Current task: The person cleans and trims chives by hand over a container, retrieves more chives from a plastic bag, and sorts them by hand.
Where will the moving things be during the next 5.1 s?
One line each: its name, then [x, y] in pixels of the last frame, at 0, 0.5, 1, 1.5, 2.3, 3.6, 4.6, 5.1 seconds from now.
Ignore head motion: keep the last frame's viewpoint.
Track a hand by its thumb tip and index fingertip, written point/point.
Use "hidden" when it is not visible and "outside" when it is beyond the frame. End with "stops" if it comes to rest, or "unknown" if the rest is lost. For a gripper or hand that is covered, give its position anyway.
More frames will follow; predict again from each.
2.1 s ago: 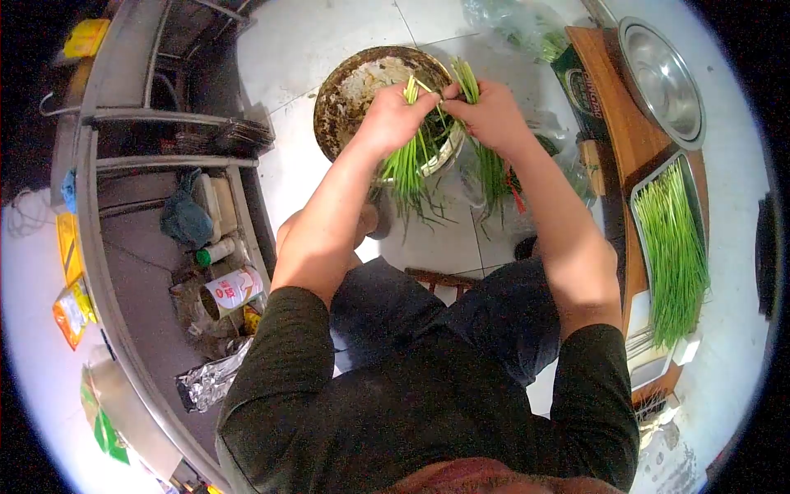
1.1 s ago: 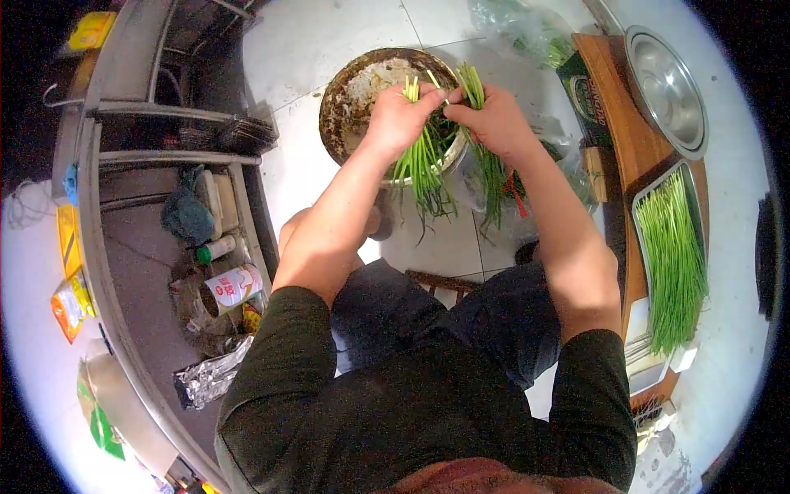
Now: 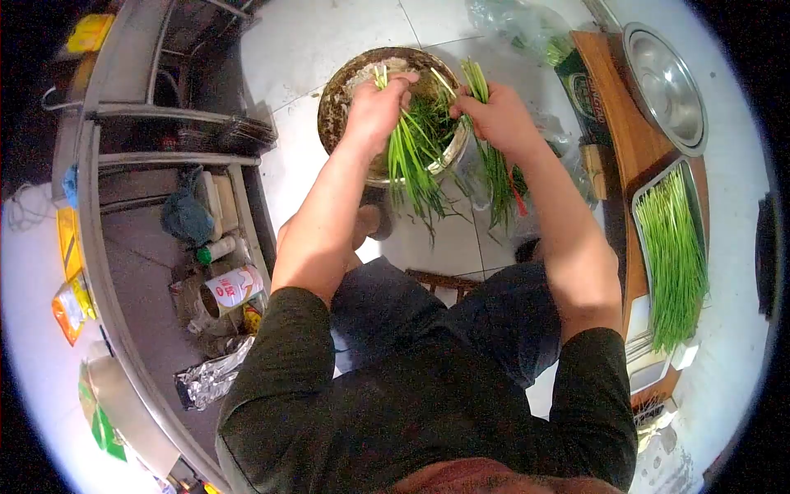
bunch of green chives: [490, 151] [494, 149] [500, 150] [487, 148] [487, 144] [479, 146] [515, 129] [484, 147]
left hand: [404, 84]/[416, 81] [435, 101]/[444, 106] [418, 85]/[429, 89] [437, 99]/[444, 99] [422, 89]/[429, 93] [425, 80]/[422, 95] [415, 79]/[410, 88] [421, 76]/[416, 87]
right hand: [459, 101]/[458, 101] [447, 97]/[453, 86] [459, 86]/[468, 89] [452, 99]/[451, 90] [456, 97]/[452, 82] [448, 116]/[441, 94] [504, 69]/[509, 67] [446, 118]/[457, 108]

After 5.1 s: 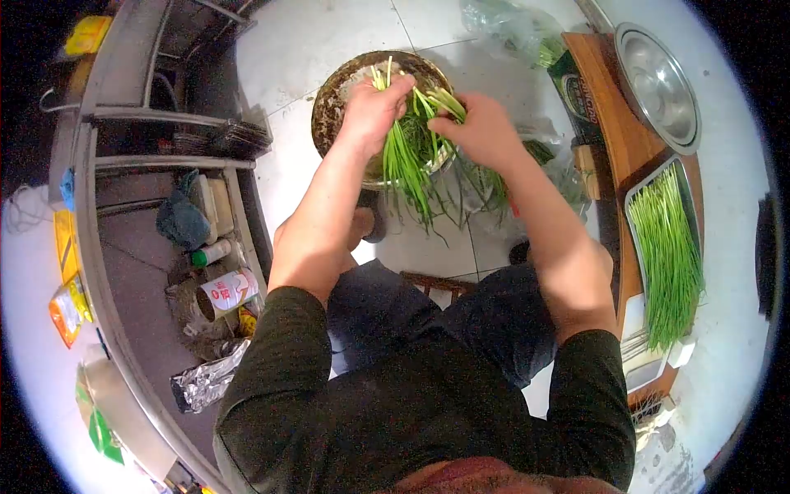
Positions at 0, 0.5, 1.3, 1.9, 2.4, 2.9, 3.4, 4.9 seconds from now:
bunch of green chives: [401, 151] [394, 156] [388, 156] [396, 158] [375, 149] [401, 161] stops
left hand: [412, 80]/[407, 91] [415, 94]/[415, 101] [392, 78]/[392, 81] [423, 103]/[418, 109] [345, 64]/[348, 71] [426, 97]/[424, 102] [416, 94]/[415, 107] [418, 90]/[417, 89]
right hand: [437, 120]/[448, 110] [437, 112]/[447, 100] [440, 110]/[450, 111] [440, 110]/[447, 100] [454, 103]/[460, 102] [436, 110]/[445, 117] [434, 114]/[445, 126] [436, 100]/[436, 113]

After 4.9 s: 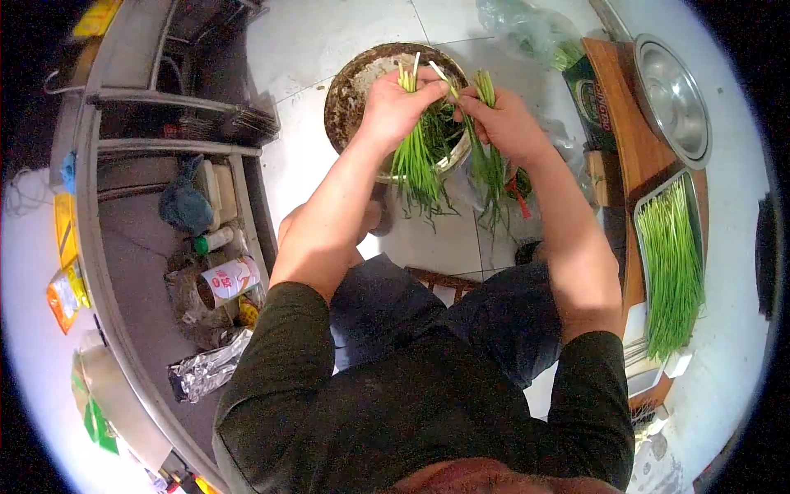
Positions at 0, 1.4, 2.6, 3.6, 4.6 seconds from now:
bunch of green chives: [415, 154] [417, 176] [418, 151] [413, 149] [434, 146]
left hand: [441, 85]/[440, 84] [424, 82]/[429, 84] [445, 87]/[445, 89] [430, 79]/[430, 82] [429, 62]/[433, 79]
right hand: [459, 96]/[458, 110] [463, 100]/[450, 105] [461, 100]/[460, 106] [461, 101]/[458, 107] [438, 118]/[442, 112]

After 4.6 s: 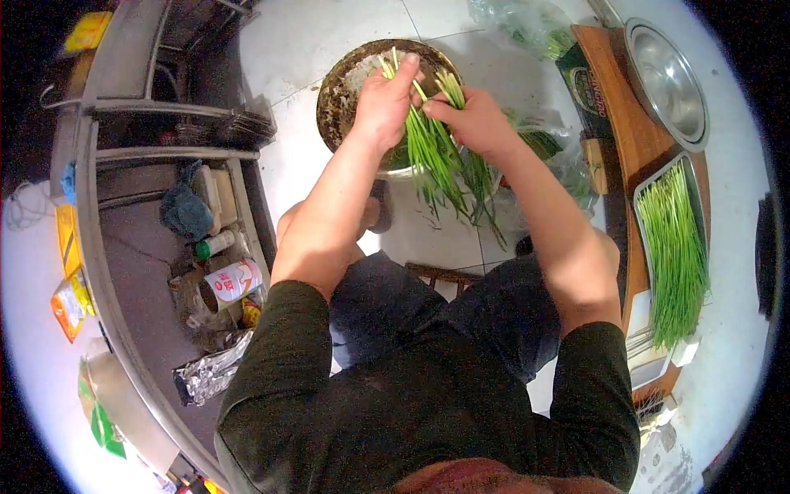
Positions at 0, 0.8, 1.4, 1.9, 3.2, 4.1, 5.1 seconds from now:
bunch of green chives: [472, 151] [529, 157] [749, 319] [689, 265] hidden hidden hidden
small bunch of green chives: hidden hidden hidden hidden [402, 147] [468, 149] [472, 122]
left hand: [413, 56]/[419, 72] outside [400, 106]/[414, 110] [426, 131]/[433, 123] [419, 139]/[426, 138] [426, 89]/[428, 93] [425, 84]/[426, 91]
right hand: [425, 110]/[430, 104] [500, 169]/[516, 105] [741, 264]/[748, 250] [674, 250]/[688, 234] [405, 96]/[406, 94] [442, 100]/[436, 99] [436, 99]/[443, 97]

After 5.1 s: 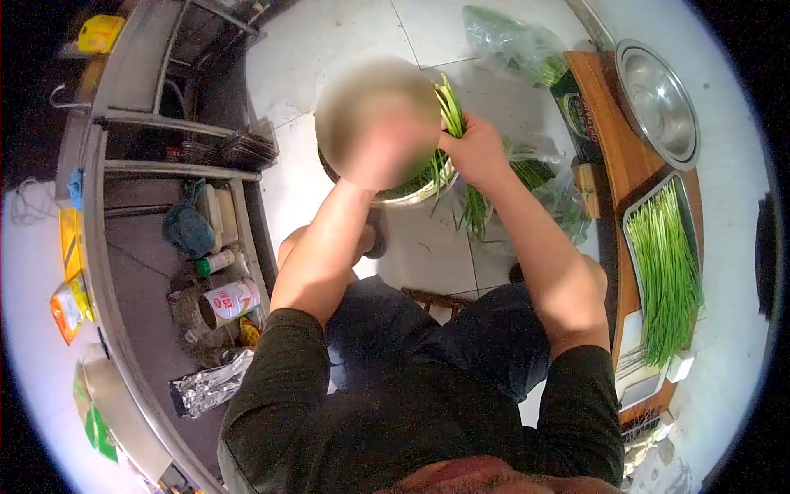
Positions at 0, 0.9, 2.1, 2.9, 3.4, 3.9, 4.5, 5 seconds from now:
small bunch of green chives: [464, 154] [470, 159] [457, 191] [501, 144] [460, 158] [462, 163] [467, 164] [469, 164]
left hand: [419, 119]/[421, 125] [417, 126]/[420, 108] [415, 141]/[421, 125] [396, 123]/[400, 110] [407, 126]/[414, 115] [409, 126]/[417, 112] [411, 125]/[420, 112] [387, 117]/[390, 99]
right hand: [430, 133]/[437, 131] [439, 130]/[447, 123] [424, 140]/[413, 134] [479, 98]/[484, 97] [435, 142]/[440, 126] [431, 131]/[435, 120] [426, 142]/[437, 118] [438, 135]/[446, 126]

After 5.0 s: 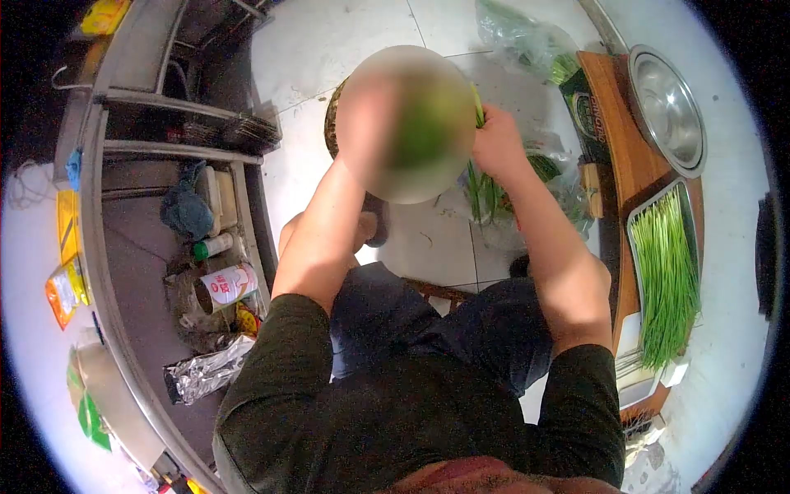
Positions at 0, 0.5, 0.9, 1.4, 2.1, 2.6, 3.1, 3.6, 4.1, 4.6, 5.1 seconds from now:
small bunch of green chives: [480, 154] [480, 156] [483, 154] [478, 156] [478, 150] [476, 153] [473, 158] [469, 160] [469, 166] [479, 150] [481, 149]
left hand: [399, 102]/[402, 85] [427, 115]/[432, 95] [401, 102]/[403, 92] [421, 121]/[426, 98] [421, 119]/[424, 97] [415, 114]/[418, 95] [396, 106]/[398, 91] [404, 92]/[405, 103] [414, 95]/[422, 101] [425, 103]/[423, 117] [429, 110]/[431, 118]
right hand: [451, 123]/[459, 115] [446, 123]/[453, 117] [451, 122]/[458, 120] [442, 129]/[445, 121] [443, 127]/[448, 115] [443, 129]/[446, 125] [450, 115]/[449, 130] [442, 119]/[443, 137] [434, 131]/[435, 142] [466, 98]/[459, 106] [447, 121]/[457, 114]

